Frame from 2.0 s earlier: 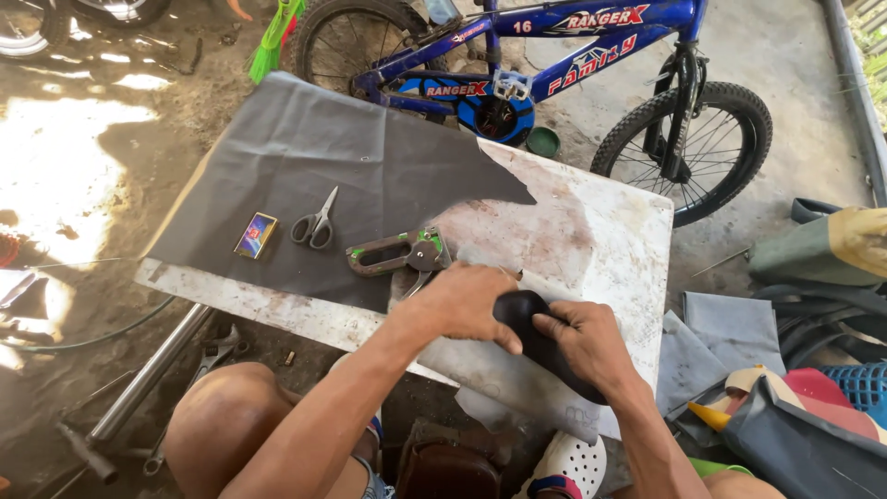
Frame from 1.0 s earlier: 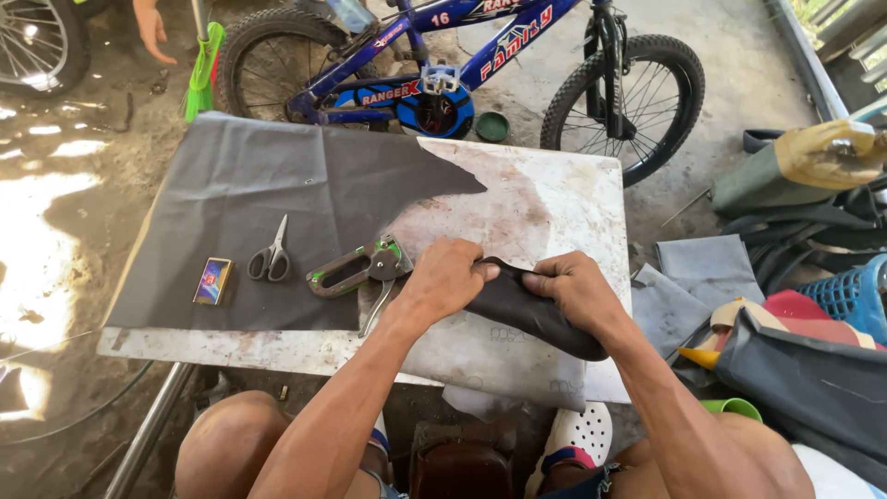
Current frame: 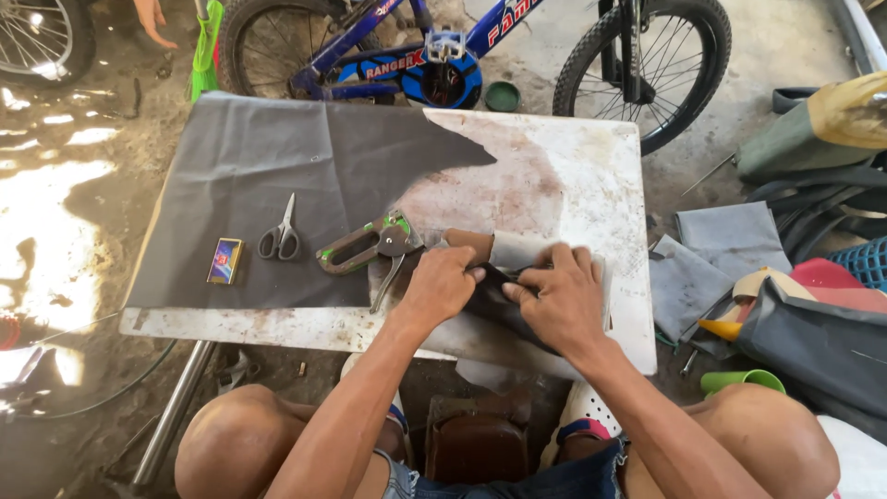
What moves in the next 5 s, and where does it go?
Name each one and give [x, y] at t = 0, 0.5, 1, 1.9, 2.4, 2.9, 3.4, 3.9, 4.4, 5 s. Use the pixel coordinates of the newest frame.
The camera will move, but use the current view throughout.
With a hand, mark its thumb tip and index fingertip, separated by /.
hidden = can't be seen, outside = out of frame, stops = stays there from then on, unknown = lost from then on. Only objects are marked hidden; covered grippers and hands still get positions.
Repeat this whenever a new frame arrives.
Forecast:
bicycle saddle with black vinyl cover: [504, 301] [518, 296] [510, 301] [515, 284] [511, 290] [507, 309] [515, 322] [547, 301] [533, 304] [522, 306]
left hand: [480, 270]/[468, 268] [484, 263]/[478, 253] [474, 252]/[465, 251] [438, 247]/[425, 251] [447, 246]/[489, 242] [466, 271]/[494, 259] [463, 287]/[506, 284] [531, 284]/[506, 201] [465, 338]/[486, 308] [460, 329]/[482, 312]
right hand: [509, 290]/[521, 287] [511, 284]/[513, 279] [495, 269]/[497, 279] [537, 245]/[519, 243] [556, 259]/[531, 249] [528, 276]/[514, 258] [533, 275]/[517, 257] [527, 279]/[542, 264] [510, 391]/[528, 325] [522, 351]/[542, 302]

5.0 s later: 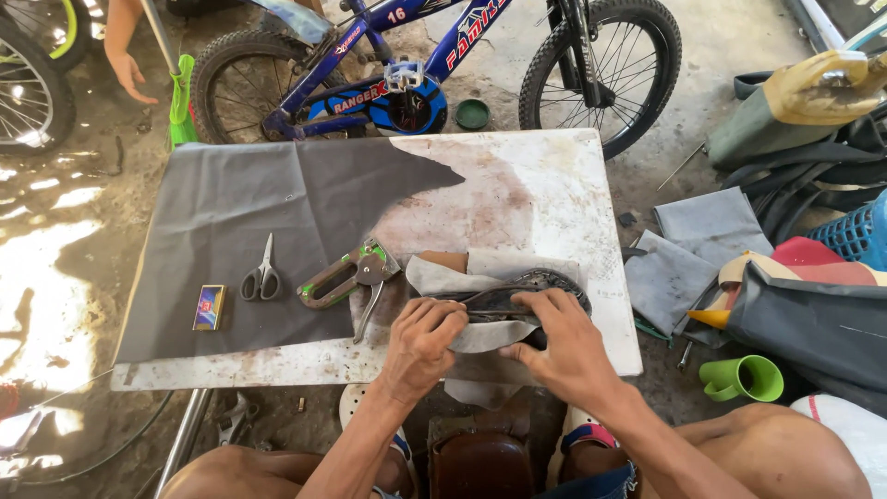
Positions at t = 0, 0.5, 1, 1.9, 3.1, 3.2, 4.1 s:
bicycle saddle with black vinyl cover: [499, 308] [508, 300] [514, 289] [491, 293] [489, 305] [490, 305] [491, 295]
left hand: [442, 337]/[460, 318] [453, 286]/[467, 265] [497, 299]/[477, 258] [490, 268]/[471, 269] [502, 257]/[465, 282] [500, 258]/[463, 283] [509, 249]/[484, 267]
right hand: [504, 352]/[519, 301] [517, 307]/[518, 280] [514, 275]/[532, 264] [503, 345]/[522, 283] [523, 353]/[519, 310] [524, 354]/[519, 309] [481, 321]/[503, 291]

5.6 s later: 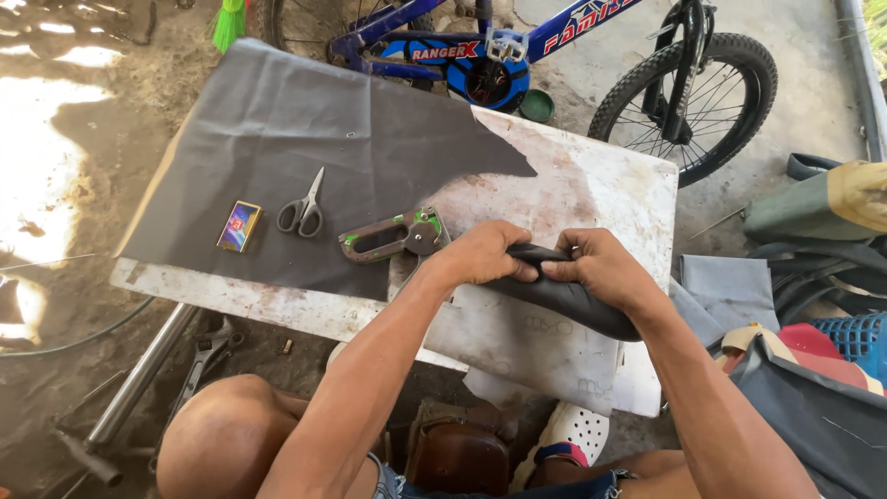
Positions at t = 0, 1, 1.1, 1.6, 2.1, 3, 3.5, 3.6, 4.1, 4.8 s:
bicycle saddle with black vinyl cover: [549, 291] [551, 285] [550, 287] [550, 298] [540, 302] [538, 306] [545, 311] [545, 311] [562, 309] [663, 379]
left hand: [530, 279]/[522, 257] [530, 262]/[526, 251] [529, 263]/[525, 251] [519, 269]/[511, 257] [511, 273]/[509, 261] [510, 260]/[509, 258] [510, 264]/[512, 257] [512, 264]/[513, 255] [520, 258]/[518, 251] [409, 158]/[397, 150]
right hand: [545, 269]/[562, 271] [547, 261]/[557, 268] [548, 264]/[556, 271] [541, 284]/[546, 263] [535, 295]/[543, 290] [517, 289]/[525, 285] [521, 283]/[520, 280] [521, 280]/[515, 273] [533, 283]/[529, 277] [647, 352]/[635, 288]

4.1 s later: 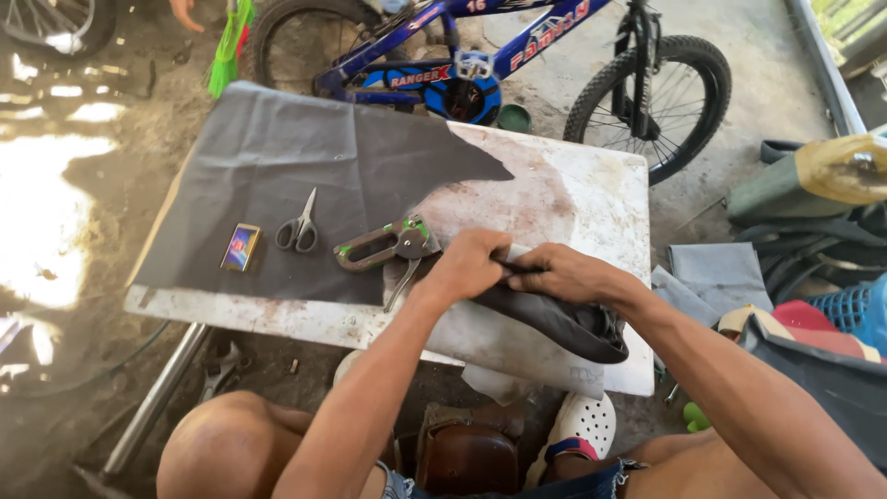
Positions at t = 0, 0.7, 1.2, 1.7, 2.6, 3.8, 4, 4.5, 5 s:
bicycle saddle with black vinyl cover: [543, 306] [624, 356] [565, 298] [552, 299] stops
green and gray staple gun: [389, 247] [389, 247] [386, 255] [380, 260] [511, 345] [511, 319] [510, 324] [505, 328] [490, 338]
left hand: [498, 263]/[495, 256] [375, 183]/[363, 177] [393, 294]/[374, 252] [374, 286]/[365, 262] [506, 368]/[507, 367] [541, 317]/[511, 337] [538, 323]/[506, 341] [537, 334]/[500, 346] [523, 345]/[480, 335]
right hand: [513, 285]/[511, 280] [604, 332]/[592, 276] [546, 279]/[555, 275] [532, 285]/[546, 285] [529, 293]/[538, 289] [522, 279]/[537, 281] [522, 281]/[536, 283] [520, 287]/[533, 289] [524, 288]/[527, 286]

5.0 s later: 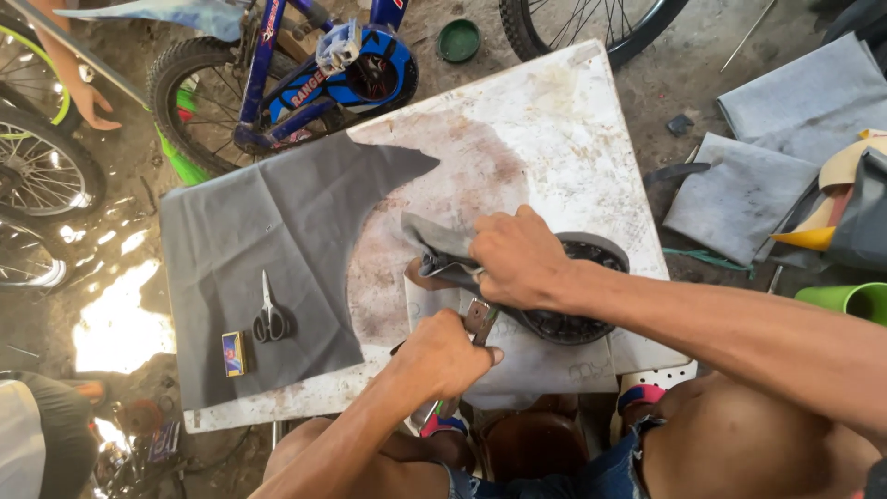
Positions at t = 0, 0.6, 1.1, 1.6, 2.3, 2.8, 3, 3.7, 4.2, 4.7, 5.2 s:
bicycle saddle with black vinyl cover: [521, 277] [524, 276] [522, 287] [507, 305] [503, 307] [544, 332] [543, 330] [505, 308] [511, 316] [493, 301] [489, 288]
green and gray staple gun: [463, 349] [471, 349] [462, 348] [459, 365] [371, 375] [655, 25] [667, 166] [439, 424] [451, 392] [455, 390] [445, 387]
left hand: [499, 352]/[456, 346] [482, 348]/[461, 348] [478, 357]/[458, 355] [459, 401]/[457, 394] [386, 404]/[382, 362] [791, 54]/[645, 42] [773, 226]/[674, 106] [447, 449]/[446, 419] [459, 424]/[455, 396] [465, 422]/[459, 388] [457, 423]/[450, 379]
right hand: [486, 275]/[492, 268] [485, 275]/[495, 269] [484, 280]/[491, 269] [481, 298]/[487, 283] [477, 301]/[486, 287] [503, 285]/[482, 258] [498, 293]/[482, 269] [483, 298]/[494, 280] [484, 307]/[489, 285] [503, 368]/[523, 262] [514, 336]/[539, 284]

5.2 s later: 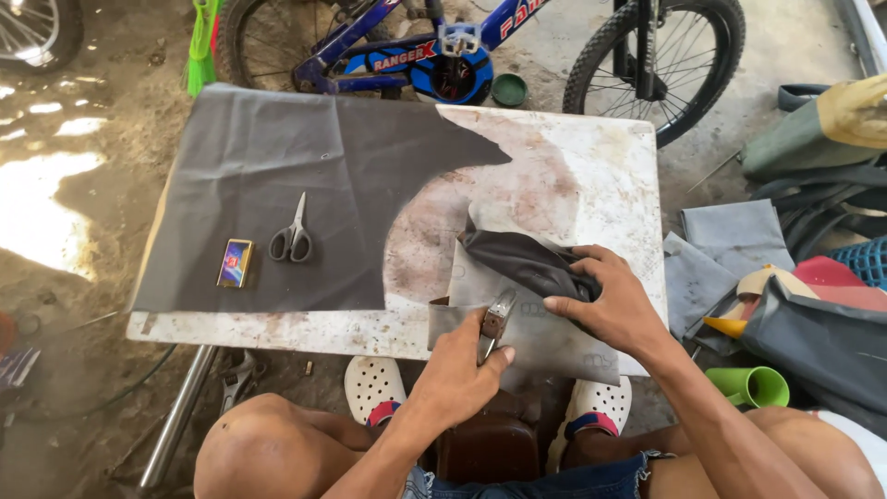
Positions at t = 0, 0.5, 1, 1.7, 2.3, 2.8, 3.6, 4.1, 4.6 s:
bicycle saddle with black vinyl cover: [532, 266] [537, 265] [546, 289] [560, 306] [574, 312] [552, 292] stops
green and gray staple gun: [491, 330] [498, 322] [446, 246] [419, 246] stops
left hand: [509, 353]/[496, 324] [515, 342]/[498, 308] [467, 274]/[426, 227] [552, 308]/[578, 287] [571, 305]/[576, 297] [548, 293]/[551, 287] [544, 306]/[545, 298] [546, 310]/[553, 293] [546, 307]/[556, 285]
right hand: [549, 305]/[570, 274] [560, 282]/[565, 269] [578, 280]/[579, 268] [590, 357]/[566, 290] [617, 349]/[579, 301] [585, 343]/[574, 300] [554, 323]/[552, 315] stops

